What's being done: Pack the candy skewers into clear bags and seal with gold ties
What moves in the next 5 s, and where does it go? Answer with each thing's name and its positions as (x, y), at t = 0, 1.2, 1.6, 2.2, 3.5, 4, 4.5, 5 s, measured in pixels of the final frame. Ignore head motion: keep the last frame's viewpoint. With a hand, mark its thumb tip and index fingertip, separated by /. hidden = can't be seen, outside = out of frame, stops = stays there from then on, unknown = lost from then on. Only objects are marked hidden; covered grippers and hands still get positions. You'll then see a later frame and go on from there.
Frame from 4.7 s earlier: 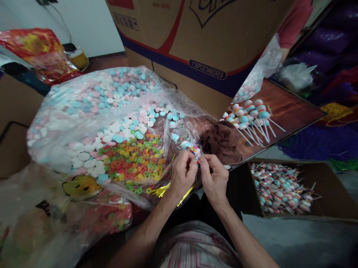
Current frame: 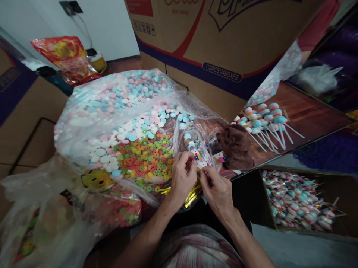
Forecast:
marshmallow skewer in clear printed bag: (192, 148) (190, 148) (190, 152) (183, 147) (174, 139) stops
gold twist tie: hidden hidden hidden hidden hidden (182, 160) (188, 165) (196, 170)
left hand: (193, 162)/(196, 161) (198, 169)/(197, 171) (192, 155)/(193, 160) (197, 158)/(200, 157) (172, 153)/(173, 155) (171, 153)/(167, 154) stops
right hand: (205, 171)/(201, 174) (204, 172)/(199, 173) (200, 173)/(196, 172) (199, 170)/(196, 172) (193, 176)/(189, 179) (188, 159)/(183, 157) (196, 160)/(190, 163) (193, 157)/(191, 157)

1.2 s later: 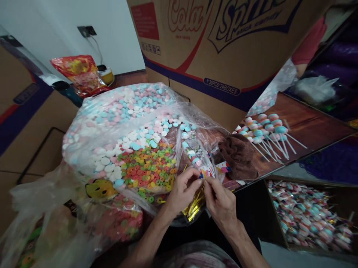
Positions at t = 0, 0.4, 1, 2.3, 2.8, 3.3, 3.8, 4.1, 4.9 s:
marshmallow skewer in clear printed bag: (193, 158) (194, 161) (187, 157) (178, 149) (178, 152) (175, 152) (175, 151) (179, 147) (187, 149)
gold twist tie: hidden hidden hidden hidden (185, 169) (192, 174) (199, 180) (187, 165) (183, 167)
left hand: (202, 180)/(201, 181) (196, 165)/(196, 170) (200, 168)/(204, 167) (176, 162)/(177, 165) (175, 163)/(171, 163) (173, 164)/(169, 165) (174, 162)/(170, 164) (177, 161)/(175, 163) (184, 165)/(181, 165)
right hand: (208, 182)/(203, 183) (204, 183)/(200, 182) (203, 180)/(200, 182) (197, 186)/(193, 190) (192, 169)/(186, 166) (199, 170)/(193, 172) (197, 166)/(195, 167) (198, 165)/(195, 165) (190, 170)/(189, 175)

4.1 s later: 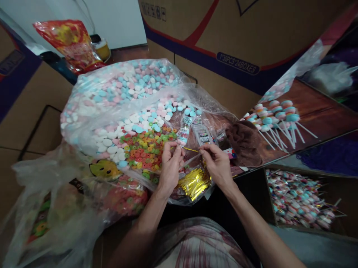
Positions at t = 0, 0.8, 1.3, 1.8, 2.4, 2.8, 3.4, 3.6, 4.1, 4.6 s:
marshmallow skewer in clear printed bag: (185, 130) (192, 133) (206, 138) (213, 138) (211, 136) (217, 136) (205, 137) (249, 149) hidden hidden
gold twist tie: (191, 150) (187, 151) (191, 149) (203, 154) (209, 153) (209, 151) (218, 157) (249, 172) hidden hidden
clear printed candy bag: hidden hidden hidden hidden hidden hidden hidden hidden (223, 143) (264, 144)
left hand: (182, 144)/(179, 147) (189, 149)/(185, 149) (197, 149)/(196, 155) (204, 150)/(200, 152) (209, 151)/(205, 152) (210, 149)/(213, 152) (222, 157)/(222, 161) (250, 169)/(244, 169) (214, 142)/(212, 153) (234, 142)/(235, 142)
right hand: (203, 150)/(199, 150) (195, 154)/(194, 159) (199, 153)/(201, 158) (207, 154)/(206, 154) (214, 159)/(206, 154) (214, 156)/(210, 160) (227, 165)/(218, 170) (251, 180)/(245, 185) (226, 148)/(224, 149) (278, 144)/(271, 151)

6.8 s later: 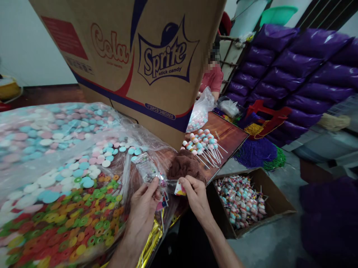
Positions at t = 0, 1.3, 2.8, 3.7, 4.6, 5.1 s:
clear printed candy bag: (172, 186) (126, 174) (163, 185) (146, 182) (131, 182) (131, 182)
pastel marshmallow skewer: hidden (181, 187) (169, 188) (148, 185) (131, 185) (132, 185)
left hand: (162, 179)/(155, 186) (138, 173)/(138, 177) (154, 177)/(159, 180) (158, 195)/(165, 196) (131, 200)/(126, 211) (136, 199)/(132, 200)
right hand: (181, 179)/(189, 192) (200, 202)/(198, 205) (181, 199)/(179, 205) (162, 214)/(164, 226) (157, 215)/(157, 215) (157, 204)/(160, 208)

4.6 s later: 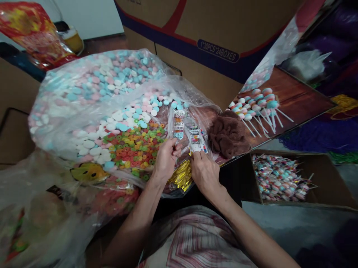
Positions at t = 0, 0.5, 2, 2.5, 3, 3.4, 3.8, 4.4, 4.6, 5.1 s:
clear printed candy bag: (178, 124) (179, 124) (177, 124) (192, 126) (192, 126) (198, 128) (206, 130) (218, 135) (204, 126) (207, 124)
pastel marshmallow skewer: (178, 127) (179, 127) (177, 127) (192, 130) (192, 129) (197, 131) (205, 132) (216, 137) (203, 129) (206, 128)
gold twist tie: hidden (194, 152) (192, 149) (188, 143) (185, 140) (192, 144) (198, 150) (202, 151) (201, 147) (203, 144)
right hand: (195, 158)/(193, 159) (198, 148)/(200, 152) (196, 154)/(195, 151) (192, 146)/(189, 147) (194, 145)/(191, 145) (197, 145)/(197, 149) (202, 147)/(202, 148) (207, 149)/(203, 145) stops

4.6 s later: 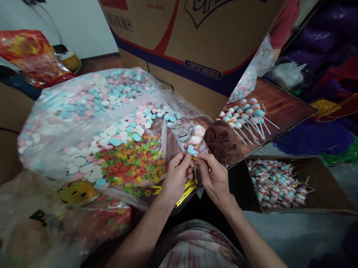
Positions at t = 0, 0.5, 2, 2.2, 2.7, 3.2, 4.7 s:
clear printed candy bag: (196, 139) (198, 137) (268, 150) (308, 165) hidden hidden hidden
pastel marshmallow skewer: (195, 141) (197, 140) (268, 153) (308, 168) hidden hidden hidden
gold twist tie: (194, 160) (196, 157) (264, 173) (302, 184) hidden hidden hidden
clear printed candy bag: hidden hidden (198, 139) (198, 139) (198, 139) (198, 139) (190, 151)
left hand: (195, 153)/(193, 161) (200, 155)/(196, 157) (210, 162)/(211, 158) (184, 151)/(183, 147) (184, 151)/(183, 149) (192, 148)/(191, 149) (197, 143)/(189, 148)
right hand: (201, 162)/(195, 161) (201, 163)/(194, 160) (262, 179)/(263, 179) (296, 185)/(299, 191) (267, 183)/(269, 184) (218, 167)/(216, 162) (211, 149)/(216, 161)

